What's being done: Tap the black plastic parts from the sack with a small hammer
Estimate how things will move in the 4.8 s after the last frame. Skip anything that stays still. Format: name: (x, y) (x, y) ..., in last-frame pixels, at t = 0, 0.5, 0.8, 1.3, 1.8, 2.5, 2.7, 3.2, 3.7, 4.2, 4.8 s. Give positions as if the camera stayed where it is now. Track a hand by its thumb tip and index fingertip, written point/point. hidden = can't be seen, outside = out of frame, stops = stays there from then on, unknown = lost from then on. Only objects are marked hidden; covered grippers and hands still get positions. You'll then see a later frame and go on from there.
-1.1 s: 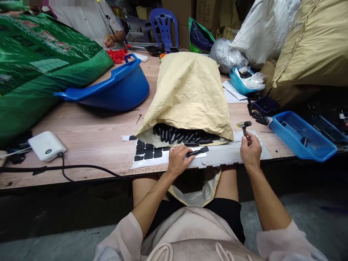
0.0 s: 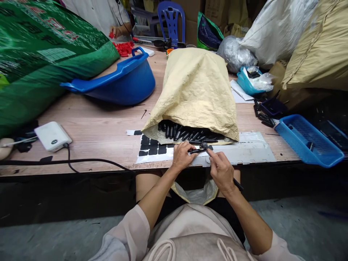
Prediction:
small hammer: (216, 161) (247, 144) (244, 143) (244, 143) (244, 142) (243, 142) (243, 142) (244, 143) (219, 156) (215, 160) (249, 136)
black plastic part: (196, 151) (197, 152) (197, 151) (222, 171) (196, 176) hidden hidden hidden hidden hidden hidden
left hand: (196, 153)/(196, 150) (196, 154)/(195, 151) (197, 153)/(195, 151) (220, 172)/(219, 173) (195, 179)/(193, 180) (195, 147)/(197, 143) (194, 148)/(197, 143) (196, 154)/(197, 147) stops
right hand: (214, 157)/(207, 149) (242, 137)/(240, 130) (239, 136)/(237, 130) (239, 136)/(237, 130) (238, 136)/(237, 130) (237, 137)/(237, 129) (238, 136)/(237, 129) (240, 136)/(238, 130) (217, 154)/(213, 145) (211, 157)/(204, 147) (248, 136)/(247, 129)

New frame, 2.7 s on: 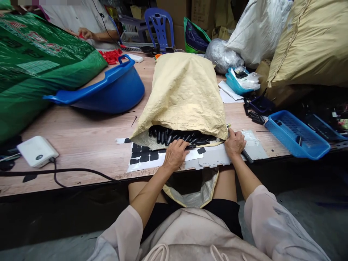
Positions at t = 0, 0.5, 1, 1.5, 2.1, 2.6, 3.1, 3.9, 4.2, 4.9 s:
small hammer: (235, 141) (237, 142) (210, 158) (206, 162) (240, 135) (239, 142) (238, 143) (237, 143) (238, 142) (206, 164)
black plastic part: (189, 147) (190, 155) (189, 154) (189, 153) (190, 154) (190, 153) (190, 179) hidden hidden hidden
black plastic part: hidden hidden hidden hidden hidden hidden hidden (203, 146) (191, 153) (191, 152)
left hand: (187, 151)/(189, 147) (189, 157)/(190, 150) (189, 156)/(189, 153) (189, 156)/(190, 153) (189, 156)/(189, 152) (190, 154)/(189, 153) (191, 183)/(192, 178) (201, 149)/(201, 148) (191, 155)/(190, 153) (192, 155)/(192, 151)
right hand: (230, 136)/(229, 129) (232, 136)/(230, 129) (209, 156)/(204, 147) (203, 159)/(195, 150) (239, 135)/(238, 128) (234, 136)/(234, 131) (234, 136)/(233, 130) (234, 136)/(233, 131) (236, 136)/(235, 130) (203, 161)/(197, 152)

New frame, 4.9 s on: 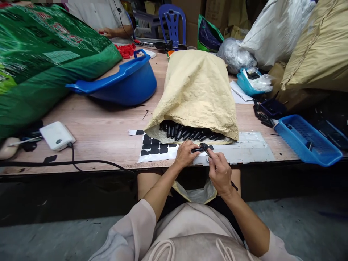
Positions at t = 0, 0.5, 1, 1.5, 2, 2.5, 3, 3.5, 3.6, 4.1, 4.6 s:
small hammer: (215, 161) (217, 162) (246, 137) (242, 140) (243, 139) (242, 139) (242, 140) (244, 138) stops
black plastic part: (198, 149) (198, 150) (200, 150) (203, 155) (203, 179) (197, 177) (196, 180) (208, 176) (209, 173) (209, 163) (261, 124)
left hand: (199, 152)/(200, 149) (198, 152)/(199, 149) (200, 153)/(199, 149) (204, 157)/(203, 155) (203, 178)/(204, 180) (201, 178)/(197, 183) (202, 181)/(200, 179) (208, 173)/(211, 178) (209, 169)/(213, 176) (208, 163)/(211, 174) (191, 153)/(193, 152)
right hand: (211, 158)/(205, 149) (213, 158)/(208, 149) (244, 138)/(243, 130) (238, 132)/(237, 127) (237, 131)/(237, 127) (237, 132)/(237, 127) (237, 132)/(237, 127) (240, 136)/(239, 129) (232, 142)/(228, 137) (207, 164)/(203, 160) (256, 125)/(258, 123)

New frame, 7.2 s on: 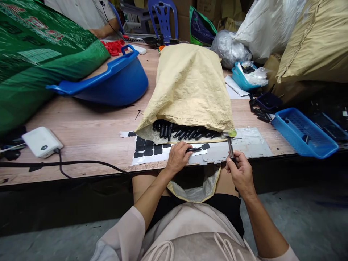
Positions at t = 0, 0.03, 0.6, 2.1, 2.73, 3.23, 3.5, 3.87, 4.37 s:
small hammer: (231, 150) (230, 152) (205, 161) (247, 140) (247, 140) (246, 140) (246, 140) (250, 142) (242, 147)
black plastic part: (194, 149) (194, 149) (191, 148) (200, 162) hidden hidden hidden hidden hidden
black plastic part: hidden hidden hidden hidden hidden (168, 133) (179, 145) (191, 147) (192, 146)
left hand: (190, 151)/(192, 149) (191, 151)/(192, 148) (192, 150)/(193, 147) (195, 164)/(198, 163) (191, 163)/(193, 161) (169, 136)/(167, 135) (179, 147)/(177, 145) (190, 151)/(190, 146) (196, 147)/(196, 144)
right hand: (227, 157)/(227, 153) (225, 157)/(225, 153) (206, 162)/(201, 151) (247, 142)/(247, 136) (246, 142)/(247, 136) (246, 142)/(247, 136) (246, 142)/(246, 136) (248, 144)/(250, 138) (237, 153)/(238, 143)

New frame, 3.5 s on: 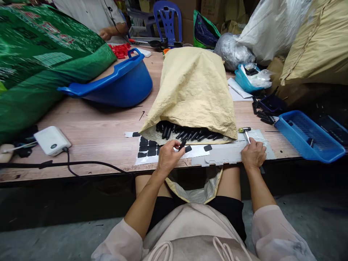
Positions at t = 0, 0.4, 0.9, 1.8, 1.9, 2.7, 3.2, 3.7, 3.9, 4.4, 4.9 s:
small hammer: (249, 142) (252, 143) (244, 148) (220, 155) (219, 155) (206, 163) (211, 159) (248, 137) (247, 135) stops
black plastic part: (181, 146) (193, 148) (194, 147) (194, 150) (194, 149) (193, 149) (196, 149) (196, 151) (198, 150) (199, 182) hidden
left hand: (182, 147)/(180, 146) (192, 152)/(193, 148) (198, 148)/(198, 145) (194, 152)/(194, 147) (194, 152)/(194, 148) (196, 152)/(196, 149) (196, 152)/(196, 149) (196, 153)/(195, 150) (196, 152)/(196, 150) (200, 185)/(200, 184) (187, 152)/(189, 151)
right hand: (248, 144)/(249, 138) (251, 146)/(252, 140) (240, 155)/(240, 145) (219, 160)/(218, 151) (219, 161)/(217, 151) (206, 164)/(200, 153) (213, 161)/(208, 149) (247, 137)/(246, 130) (244, 135)/(243, 128) stops

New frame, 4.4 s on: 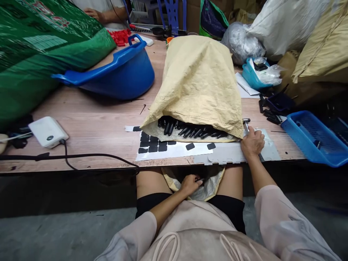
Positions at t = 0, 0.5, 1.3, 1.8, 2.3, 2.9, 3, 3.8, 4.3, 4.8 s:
small hammer: (250, 134) (249, 135) (249, 135) (259, 131) (209, 161) (242, 142) (255, 131) (249, 135) stops
black plastic part: hidden hidden (196, 147) (199, 146) (195, 146) (200, 146) (199, 146) (211, 184) hidden hidden
left hand: (201, 182)/(201, 181) (190, 150)/(192, 149) (193, 148)/(194, 145) (197, 149)/(198, 145) (198, 148)/(199, 145) (198, 149)/(198, 145) (198, 149)/(198, 146) (207, 184)/(207, 179) (201, 171)/(202, 166) (175, 130)/(174, 131)
right hand: (247, 134)/(248, 127) (247, 135)/(248, 127) (246, 134)/(248, 127) (253, 137)/(249, 133) (210, 160)/(204, 149) (239, 142)/(239, 131) (251, 134)/(252, 126) (246, 129)/(246, 127) stops

